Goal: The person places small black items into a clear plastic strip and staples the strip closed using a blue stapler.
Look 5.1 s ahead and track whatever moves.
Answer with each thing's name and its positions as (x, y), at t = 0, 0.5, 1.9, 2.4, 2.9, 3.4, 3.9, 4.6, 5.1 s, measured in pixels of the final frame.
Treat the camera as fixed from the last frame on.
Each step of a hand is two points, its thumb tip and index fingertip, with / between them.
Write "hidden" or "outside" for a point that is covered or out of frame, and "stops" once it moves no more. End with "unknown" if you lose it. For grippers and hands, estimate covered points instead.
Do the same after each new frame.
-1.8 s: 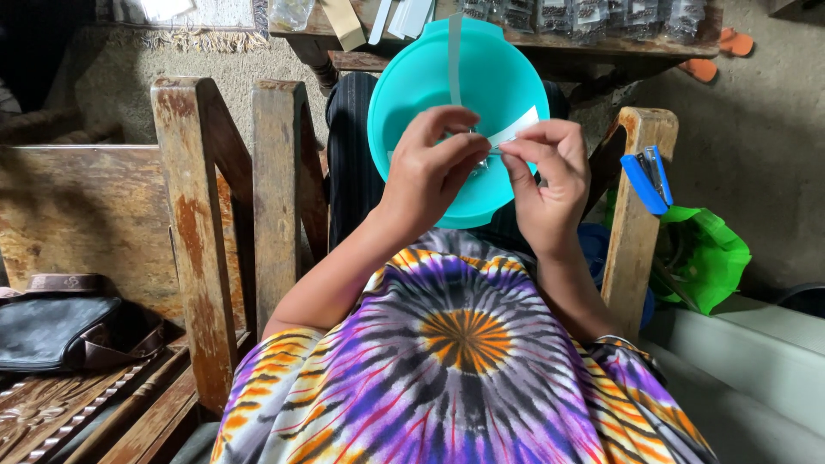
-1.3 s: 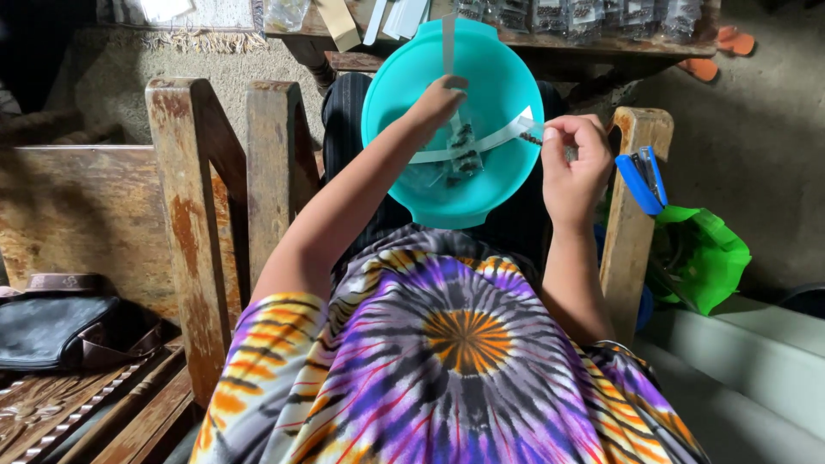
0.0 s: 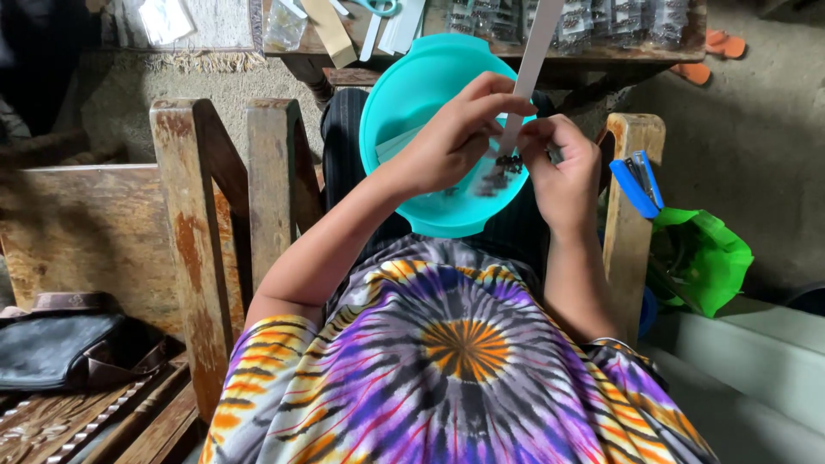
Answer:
blue stapler: (638, 184) (638, 184) (638, 184) (638, 184) (638, 184) (638, 184) (630, 171) (527, 167) (518, 159)
white card strip with attached packets: (513, 126) (508, 115) (511, 120) (506, 122) (506, 124) (508, 116) (476, 115) (505, 132) (516, 140)
small clear packet of black items: (509, 160) (503, 157) (501, 145) (497, 144) (498, 148) (499, 143) (472, 141) (488, 164) (474, 134)
left hand: (471, 135)/(533, 114) (487, 142)/(530, 118) (482, 123)/(512, 111) (479, 120)/(504, 93) (503, 126)/(499, 111) (489, 121)/(494, 116) (460, 112)/(467, 108) (486, 134)/(492, 132) (516, 178)/(504, 116)
right hand: (522, 135)/(523, 139) (508, 134)/(511, 139) (519, 119)/(515, 123) (517, 120)/(514, 122) (522, 119)/(517, 123) (510, 118)/(511, 120) (611, 182)/(656, 153) (494, 186)/(518, 129) (487, 164)/(514, 145)

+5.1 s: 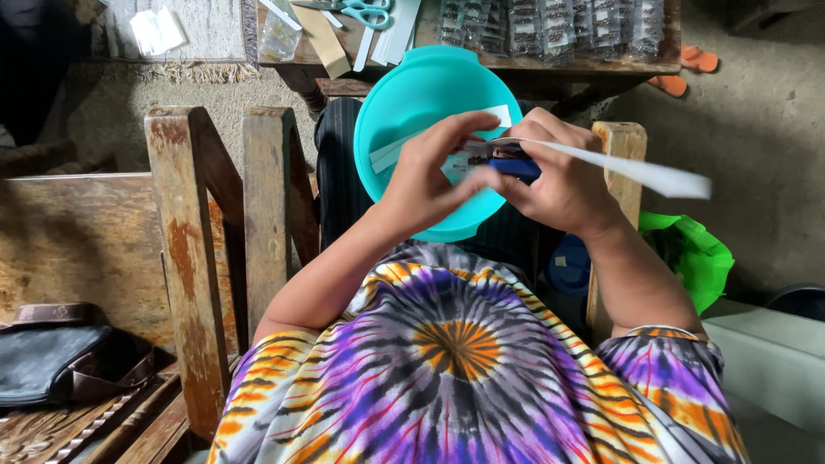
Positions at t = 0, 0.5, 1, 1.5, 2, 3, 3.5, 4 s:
blue stapler: (508, 161) (520, 150) (619, 163) (628, 176) stops
white card strip with attached packets: (505, 142) (497, 135) (441, 97) (489, 109) (468, 113) (461, 107) stops
small clear packet of black items: (465, 139) (453, 116) (442, 95) hidden hidden hidden hidden hidden
small clear packet of black items: hidden hidden hidden hidden (422, 177) (439, 157) (458, 129) (463, 137)
left hand: (506, 179)/(493, 120) (484, 168)/(483, 149) (438, 117)/(440, 105) (476, 138)/(469, 136) (412, 186)/(414, 187) (426, 160)/(427, 162) (457, 138)/(451, 113) (461, 140)/(454, 97)
right hand: (478, 166)/(504, 148) (493, 155)/(522, 130) (596, 161)/(641, 154) (496, 122)/(498, 94) (472, 126)/(466, 113) (440, 174)/(437, 164) (461, 137)/(465, 138) (464, 141)/(470, 143)

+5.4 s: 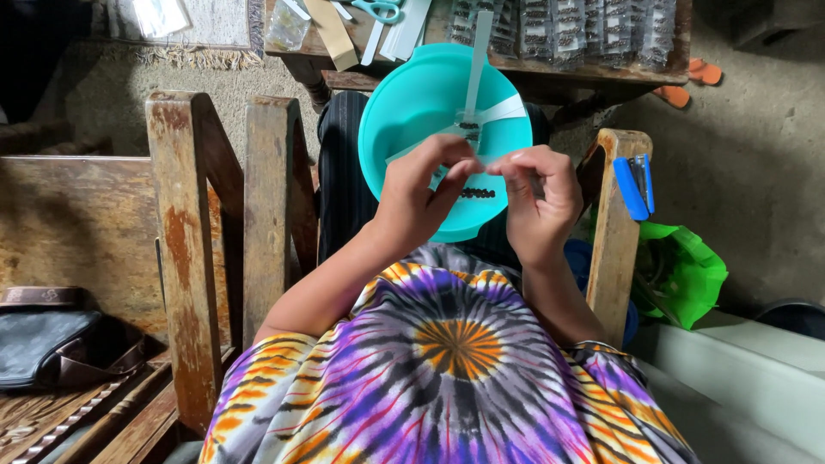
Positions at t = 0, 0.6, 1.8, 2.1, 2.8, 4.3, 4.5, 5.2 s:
white card strip with attached packets: (470, 110) (470, 110) (470, 110) (473, 101) (520, 111) (526, 132) (523, 128) (502, 98)
small clear packet of black items: (478, 184) (483, 158) (515, 165) (561, 136) (548, 138) (508, 163) (504, 161) (487, 131)
left hand: (475, 161)/(476, 155) (473, 156)/(479, 145) (511, 153)/(511, 156) (482, 100)/(479, 99) (515, 121)/(522, 106) (507, 145)/(517, 135) (504, 140)/(513, 130) (482, 109)/(492, 101)
right hand: (508, 161)/(510, 162) (489, 160)/(500, 144) (523, 148)/(527, 155) (583, 132)/(582, 143) (562, 128)/(565, 134) (517, 137)/(529, 143) (515, 134)/(523, 138) (614, 179)/(657, 170)

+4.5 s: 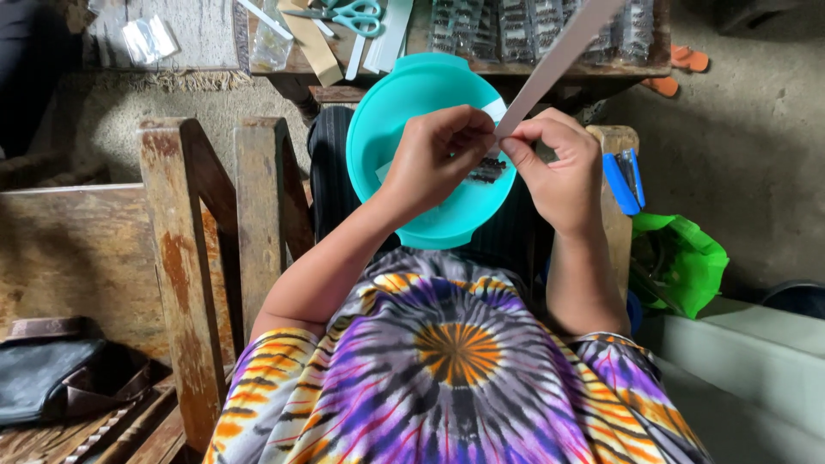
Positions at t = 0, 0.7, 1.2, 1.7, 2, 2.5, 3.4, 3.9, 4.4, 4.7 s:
blue stapler: (625, 182) (623, 172) (534, 143) (490, 162) (494, 160) (486, 157) (614, 158) stops
white card strip with attached packets: (505, 129) (483, 101) (482, 117) (483, 134) (488, 138) (491, 137) (427, 62) (448, 78) (443, 90) (438, 92)
small clear packet of black items: (490, 162) (472, 134) (466, 145) hidden hidden hidden (428, 67) hidden hidden hidden
left hand: (488, 142)/(496, 132) (465, 113)/(474, 104) (465, 127)/(467, 124) (470, 141)/(470, 139) (473, 145)/(474, 143) (490, 176)/(483, 130) (421, 74)/(424, 65) (434, 90)/(439, 85) (421, 91)/(428, 86) (426, 92)/(417, 84)
right hand: (498, 136)/(508, 139) (606, 172)/(647, 160) (517, 163)/(534, 109) (464, 176)/(481, 138) (467, 173)/(488, 150) (462, 164)/(479, 145) (590, 162)/(639, 137) (611, 156)/(652, 142) (569, 147)/(592, 120) (457, 166)/(447, 155)

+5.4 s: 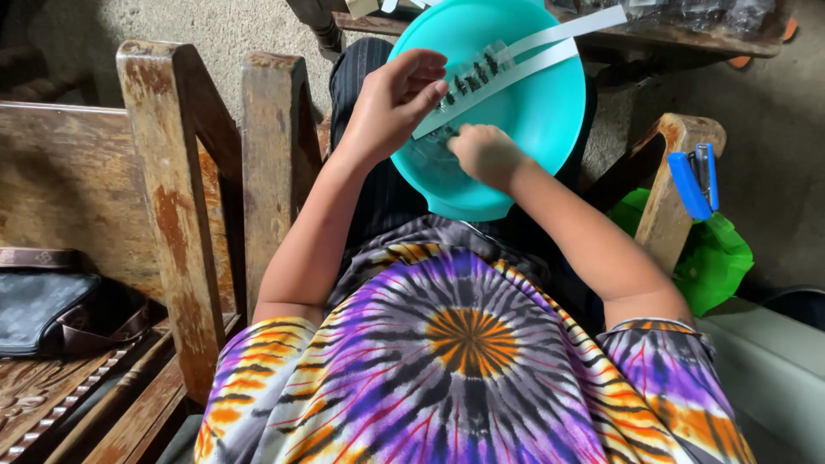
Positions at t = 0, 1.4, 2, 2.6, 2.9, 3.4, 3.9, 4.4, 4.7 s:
small clear packet of black items: (449, 139) (499, 158) (507, 165) (514, 168) (508, 178) (514, 161) (506, 164) (510, 172) (507, 174)
left hand: (446, 85)/(446, 65) (500, 157)/(493, 105) (505, 156)/(485, 158) (503, 153)/(508, 154) (497, 160)/(507, 162) (502, 157)/(512, 143) (497, 154)/(505, 150) (507, 167)/(509, 165) (521, 162)/(512, 167)
right hand: (466, 151)/(467, 156) (502, 151)/(507, 160) (525, 153)/(536, 154) (529, 158)/(531, 157) (531, 161)/(537, 168) (520, 159)/(530, 149) (516, 160)/(520, 155) (507, 164)/(509, 171) (513, 166)/(514, 170)

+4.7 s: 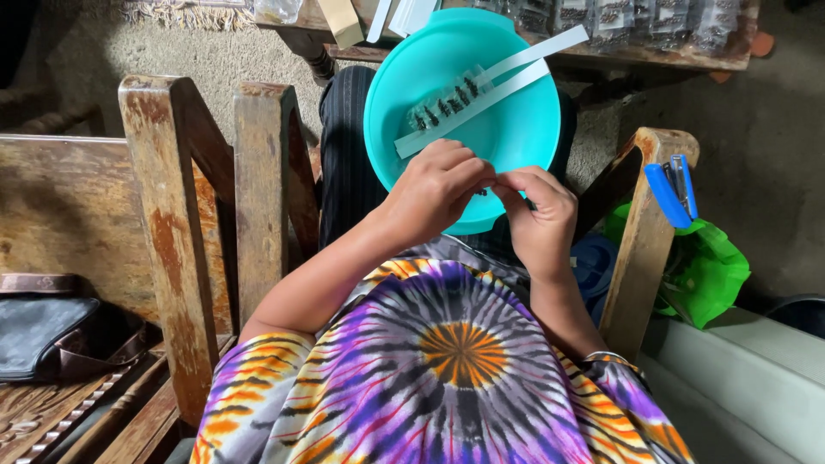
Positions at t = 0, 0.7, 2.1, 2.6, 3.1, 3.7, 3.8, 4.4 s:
blue stapler: (672, 191) (672, 191) (672, 191) (672, 191) (672, 191) (666, 175) (668, 182) (557, 152)
white card strip with attached packets: (487, 76) (477, 79) (492, 113) (492, 121) (487, 121) (456, 108) (454, 105) (469, 130)
small clear packet of black items: (485, 188) (533, 62) (486, 134) (482, 151) (477, 152) (454, 133) (452, 130) (460, 158)
left hand: (497, 176)/(488, 181) (443, 119)/(444, 100) (474, 145)/(484, 110) (478, 140)/(489, 124) (464, 132)/(477, 132) (447, 110)/(448, 109) (445, 103)/(445, 106) (455, 134)/(458, 138)
right hand: (492, 180)/(492, 184) (554, 59)/(552, 62) (503, 117)/(508, 119) (496, 132)/(499, 132) (491, 128)/(495, 131) (640, 156)/(699, 133) (637, 182)/(704, 163) (524, 180)/(553, 120)

